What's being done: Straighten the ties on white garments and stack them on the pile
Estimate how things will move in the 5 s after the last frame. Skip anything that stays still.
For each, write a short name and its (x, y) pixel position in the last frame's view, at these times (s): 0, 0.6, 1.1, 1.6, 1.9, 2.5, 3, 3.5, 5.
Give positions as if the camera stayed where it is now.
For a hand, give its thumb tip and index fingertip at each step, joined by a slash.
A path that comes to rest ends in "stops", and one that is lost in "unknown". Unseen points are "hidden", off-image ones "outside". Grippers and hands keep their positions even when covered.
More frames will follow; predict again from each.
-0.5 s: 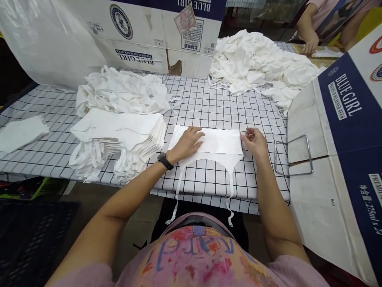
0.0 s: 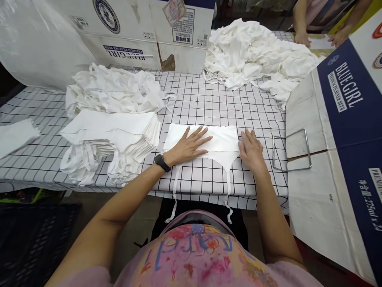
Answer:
left hand: (208, 152)/(215, 138) (236, 160)/(243, 148) (238, 163)/(243, 154) (239, 170)/(244, 153) (238, 169)/(244, 152) (240, 171)/(245, 154) (239, 170)/(244, 154) (239, 170)/(244, 153) (237, 196)/(237, 193)
right hand: (237, 143)/(237, 132) (248, 188)/(245, 185) (233, 199)/(227, 196) (238, 223)/(236, 230) (248, 242)/(245, 241) (239, 209)/(233, 202) (233, 200)/(228, 202) (240, 238)/(235, 242) (234, 194)/(229, 191)

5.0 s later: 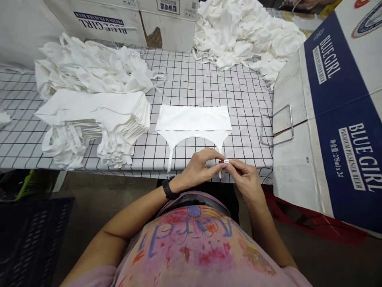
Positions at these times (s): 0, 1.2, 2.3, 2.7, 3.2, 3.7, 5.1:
left hand: (227, 165)/(228, 162) (205, 128)/(205, 133) (207, 126)/(204, 133) (206, 125)/(203, 134) (207, 124)/(203, 135) (205, 124)/(201, 134) (195, 133)/(209, 131)
right hand: (225, 164)/(220, 163) (210, 130)/(210, 137) (205, 125)/(209, 134) (205, 126)/(210, 134) (208, 126)/(211, 133) (209, 128)/(212, 133) (214, 164)/(217, 170)

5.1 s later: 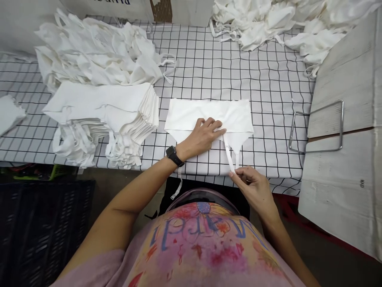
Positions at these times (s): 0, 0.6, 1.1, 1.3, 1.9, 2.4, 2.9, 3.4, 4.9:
white camisole top with thin straps: (209, 121) (209, 125) (212, 125) (212, 125) (210, 128) (204, 136) (201, 137) (203, 133) (205, 130)
left hand: (208, 134)/(225, 131) (187, 160)/(190, 156) (179, 180)/(178, 174) (181, 183)/(182, 180) (181, 197)/(183, 196) (146, 193)/(169, 199) (158, 220)/(161, 200) (166, 216)/(176, 200) unknown
right hand: (230, 172)/(232, 178) (240, 180)/(239, 178) (238, 181)/(240, 179) (223, 184)/(224, 184) (195, 184)/(193, 184) (193, 185)/(195, 183) (185, 192)/(184, 190) (185, 205)/(170, 199) (184, 152)/(188, 152)

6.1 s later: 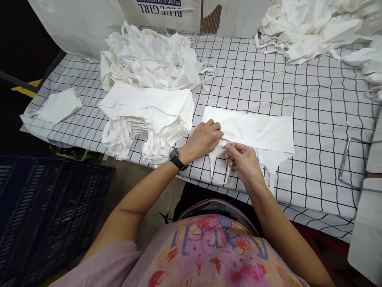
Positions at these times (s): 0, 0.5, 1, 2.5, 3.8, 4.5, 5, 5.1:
white camisole top with thin straps: (248, 136) (247, 135) (245, 135) (242, 134) (247, 136) (253, 133) stops
left hand: (219, 136)/(220, 139) (223, 137)/(222, 140) (223, 136)/(221, 140) (222, 136)/(220, 145) (204, 136)/(217, 134) (211, 121)/(210, 120) (210, 105)/(219, 100) (210, 104)/(219, 101)
right hand: (223, 145)/(224, 149) (223, 139)/(227, 147) (224, 139)/(226, 144) (224, 139)/(225, 145) (289, 134)/(288, 132) (299, 122)/(299, 121) (300, 122)/(305, 116) (302, 121)/(305, 114)

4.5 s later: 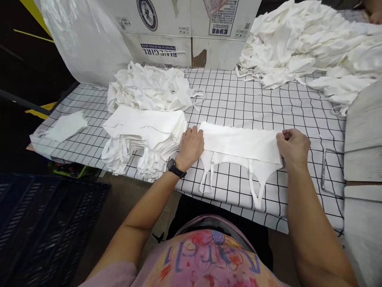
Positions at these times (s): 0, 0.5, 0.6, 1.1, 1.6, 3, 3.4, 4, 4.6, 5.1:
left hand: (201, 137)/(201, 136) (201, 122)/(208, 118) (201, 122)/(208, 119) (219, 147)/(216, 145) (219, 148)/(216, 145) unknown
right hand: (280, 135)/(280, 135) (280, 136)/(283, 130) (281, 134)/(283, 129) (213, 173)/(217, 174) (209, 184)/(204, 182) (225, 228)/(222, 229) (237, 214)/(233, 210) (259, 199)/(261, 202) stops

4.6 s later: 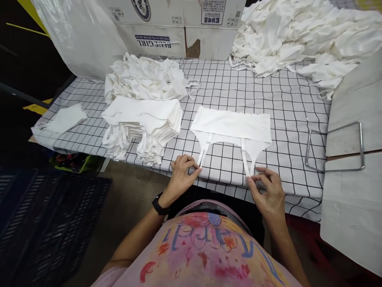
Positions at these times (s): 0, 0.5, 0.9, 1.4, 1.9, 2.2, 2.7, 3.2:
left hand: (200, 168)/(198, 171) (200, 168)/(198, 170) (200, 165)/(197, 170) (198, 164)/(195, 169) (198, 163)/(196, 162) (205, 164)/(205, 162) (212, 161)/(213, 163) (237, 146)/(242, 144)
right hand: (249, 178)/(251, 181) (248, 177)/(251, 179) (248, 169)/(249, 166) (249, 165)/(249, 165) (250, 167)/(249, 167) (250, 158)/(251, 157) (242, 150)/(244, 151) (249, 145)/(247, 147)

